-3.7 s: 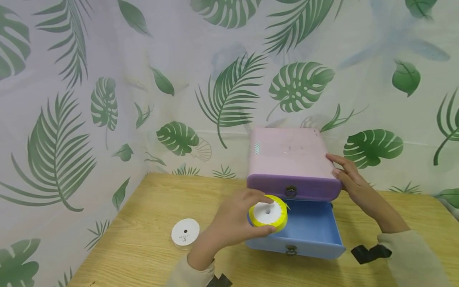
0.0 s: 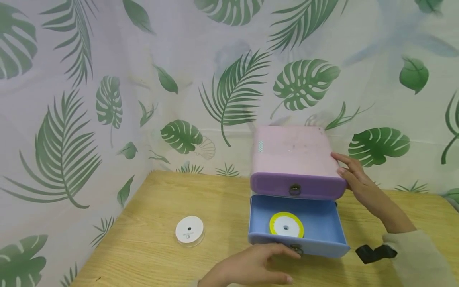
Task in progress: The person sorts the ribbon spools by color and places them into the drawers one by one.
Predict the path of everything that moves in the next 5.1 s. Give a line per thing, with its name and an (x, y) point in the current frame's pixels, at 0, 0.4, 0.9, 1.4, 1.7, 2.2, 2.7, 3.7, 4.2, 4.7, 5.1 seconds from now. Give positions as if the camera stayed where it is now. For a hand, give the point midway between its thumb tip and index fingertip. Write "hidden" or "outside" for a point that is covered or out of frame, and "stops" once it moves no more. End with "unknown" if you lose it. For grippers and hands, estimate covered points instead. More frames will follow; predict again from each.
blue plastic drawer: (298, 228) (298, 228) (297, 228) (297, 227) (296, 225) (297, 221) (296, 216) (293, 207) stops
left hand: (298, 258) (301, 258) (305, 253) (305, 245) (303, 238) (304, 229) (304, 220) (300, 207) (300, 206) (296, 207) (284, 213)

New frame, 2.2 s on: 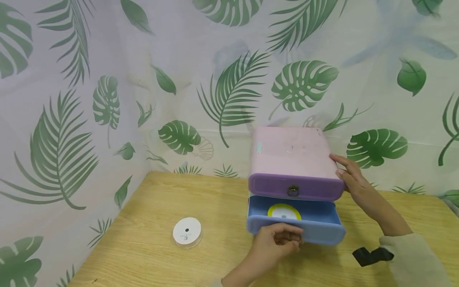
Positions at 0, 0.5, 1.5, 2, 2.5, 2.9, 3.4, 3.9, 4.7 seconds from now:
blue plastic drawer: (296, 222) (294, 217) (292, 208) stops
left hand: (303, 231) (302, 221) (298, 208) (298, 207) (294, 208) (282, 214) (284, 219) (283, 220) (287, 222)

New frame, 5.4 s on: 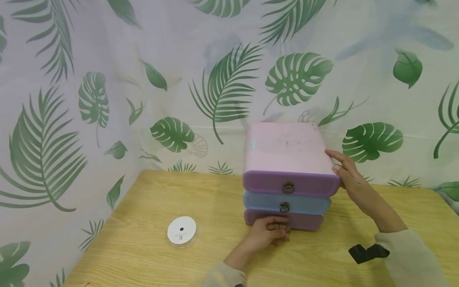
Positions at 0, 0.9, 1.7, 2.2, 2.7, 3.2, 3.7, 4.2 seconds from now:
purple plastic drawer: (284, 221) (284, 221) (284, 227) (287, 233) (287, 240) stops
left hand: (289, 219) (289, 220) (289, 229) (292, 238) (292, 255) (290, 262) (286, 264) (257, 229)

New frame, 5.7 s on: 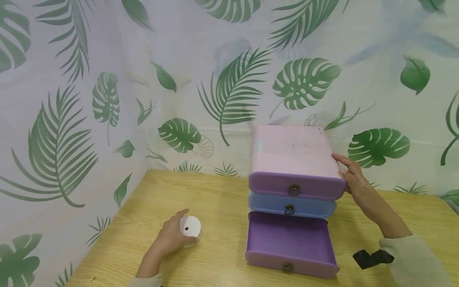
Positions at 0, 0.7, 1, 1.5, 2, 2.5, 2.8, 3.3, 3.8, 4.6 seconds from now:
white ribbon spool: (188, 230) (191, 227) (199, 225) (216, 225) (244, 230) (273, 233) (282, 235) (285, 235) (288, 236) (284, 237)
left hand: (205, 218) (207, 219) (215, 219) (231, 221) (255, 227) (281, 231) (290, 231) (294, 231) (296, 233) (299, 261)

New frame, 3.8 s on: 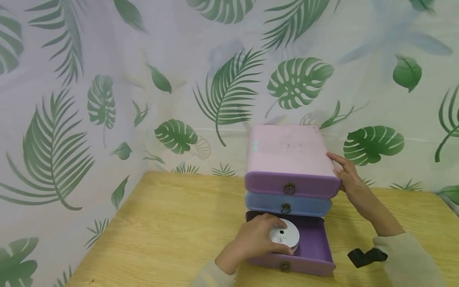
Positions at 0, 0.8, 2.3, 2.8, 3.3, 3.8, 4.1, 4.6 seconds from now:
left hand: (292, 231) (295, 259) (286, 263) (288, 268) (293, 268) (293, 263) (291, 258) (292, 246)

